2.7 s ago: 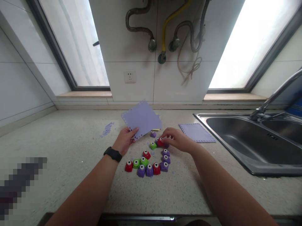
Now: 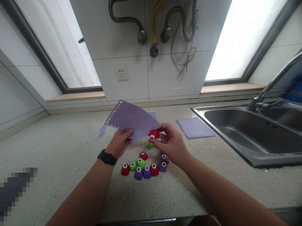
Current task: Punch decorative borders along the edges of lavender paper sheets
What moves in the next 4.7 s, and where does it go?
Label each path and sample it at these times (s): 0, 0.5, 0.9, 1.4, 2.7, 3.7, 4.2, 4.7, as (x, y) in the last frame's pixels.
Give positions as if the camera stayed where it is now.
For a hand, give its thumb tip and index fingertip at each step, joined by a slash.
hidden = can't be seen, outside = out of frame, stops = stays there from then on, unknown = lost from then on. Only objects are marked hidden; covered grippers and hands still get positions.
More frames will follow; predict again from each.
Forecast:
lavender paper sheet: (132, 120) (138, 119) (141, 119) (141, 121) (139, 120) stops
red craft punch: (154, 135) (153, 133) (151, 135) (148, 138) stops
left hand: (135, 130)/(135, 128) (136, 131)/(137, 128) (138, 131)/(138, 128) (140, 132)/(140, 134) (143, 135)/(142, 143) stops
right hand: (150, 141)/(156, 130) (152, 132)/(152, 132) (150, 133)/(149, 135) (147, 136)/(147, 138) (147, 137)/(147, 140) stops

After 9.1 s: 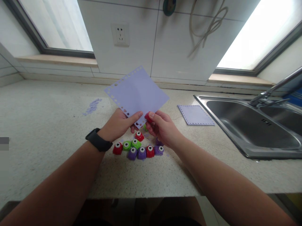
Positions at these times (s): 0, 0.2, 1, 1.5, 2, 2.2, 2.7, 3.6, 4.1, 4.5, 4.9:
lavender paper sheet: (137, 96) (137, 96) (135, 96) (134, 96) (132, 94) (131, 94) (134, 94) (148, 106) (151, 103) (151, 102) (146, 97)
red craft punch: (148, 117) (148, 117) (151, 116) (151, 115) (154, 114) (158, 111) (165, 109) hidden hidden (164, 121) (164, 121)
left hand: (144, 113)/(141, 122) (144, 114)/(141, 123) (146, 115)/(141, 126) (145, 116)/(142, 124) (143, 115)/(139, 126) (142, 114)/(138, 125) (140, 113)/(137, 111) (135, 107)/(136, 112) (133, 105)/(135, 111) (136, 109)/(137, 112) (133, 106)/(133, 108)
right hand: (148, 112)/(150, 119) (148, 112)/(150, 119) (150, 112)/(152, 119) (150, 112)/(152, 120) (153, 109)/(154, 118) (159, 106)/(156, 114) (160, 109)/(160, 111) (167, 103)/(160, 114) (165, 104)/(163, 108) (165, 104)/(164, 107) (162, 110)/(160, 115)

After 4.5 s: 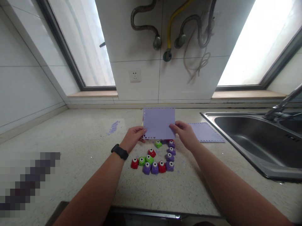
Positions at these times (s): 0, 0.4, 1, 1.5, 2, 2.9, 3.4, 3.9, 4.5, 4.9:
lavender paper sheet: (159, 124) (155, 120) (154, 118) (150, 114) (147, 112) (158, 120) (155, 133) (153, 129) (151, 127) (146, 123)
green craft punch: (159, 144) (159, 144) (159, 144) (158, 144) (168, 129) (180, 127) (176, 133) (177, 127) (179, 121) (182, 121)
left hand: (148, 130)/(149, 132) (146, 127)/(145, 129) (145, 127)/(144, 127) (142, 125)/(142, 124) (144, 126)/(143, 124) (139, 121)/(139, 128) (145, 128)/(147, 126) (143, 127)/(145, 123) (142, 126)/(142, 122) (137, 123)/(135, 121)
right hand: (171, 125)/(171, 127) (170, 130)/(168, 133) (168, 133)/(168, 134) (159, 145)/(157, 141) (168, 127)/(169, 128) (172, 126)/(169, 126) (171, 132)/(165, 129) (170, 127)/(169, 124) (173, 125)/(175, 119) (173, 129)/(178, 119)

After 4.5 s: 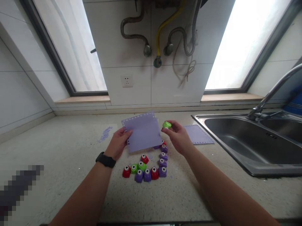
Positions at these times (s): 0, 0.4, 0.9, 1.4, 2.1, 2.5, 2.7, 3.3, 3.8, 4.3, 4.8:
lavender paper sheet: (143, 132) (137, 129) (130, 123) (140, 132) (141, 133) (136, 132) (134, 135) (133, 135) (139, 131) (141, 139) (136, 141)
green craft punch: (167, 126) (167, 127) (167, 127) (166, 128) (165, 130) (166, 134) (166, 136) (164, 138) (160, 134) (157, 138) (156, 143)
left hand: (133, 131)/(134, 127) (128, 129)/(127, 127) (125, 126)/(125, 123) (130, 131)/(130, 128) (131, 132)/(130, 129) (128, 133)/(127, 129) (129, 135)/(128, 130) (129, 135)/(128, 130) (129, 131)/(127, 126) (129, 139)/(131, 137) (132, 148)/(134, 143)
right hand: (163, 130)/(166, 123) (163, 134)/(168, 123) (163, 134)/(169, 125) (163, 135)/(167, 125) (161, 138)/(166, 126) (161, 143)/(168, 127) (161, 147)/(168, 130) (160, 148)/(166, 131) (157, 142)/(159, 131) (155, 144)/(154, 135) (154, 152)/(153, 137)

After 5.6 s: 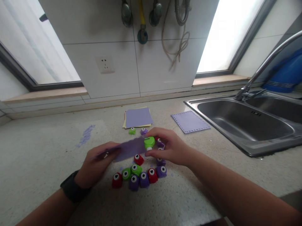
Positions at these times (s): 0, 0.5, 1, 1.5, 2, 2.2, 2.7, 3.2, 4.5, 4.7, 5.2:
lavender paper sheet: (125, 149) (123, 146) (123, 148) (122, 148) (123, 148) (124, 148) (124, 148) (124, 148) (121, 141) stops
right hand: (146, 156)/(143, 139) (148, 147)/(147, 136) (147, 151)/(146, 141) (147, 150)/(146, 141) (147, 150)/(147, 144) (146, 149)/(147, 144) (146, 148)/(147, 144) (145, 148)/(150, 144) (146, 142)/(147, 142) stops

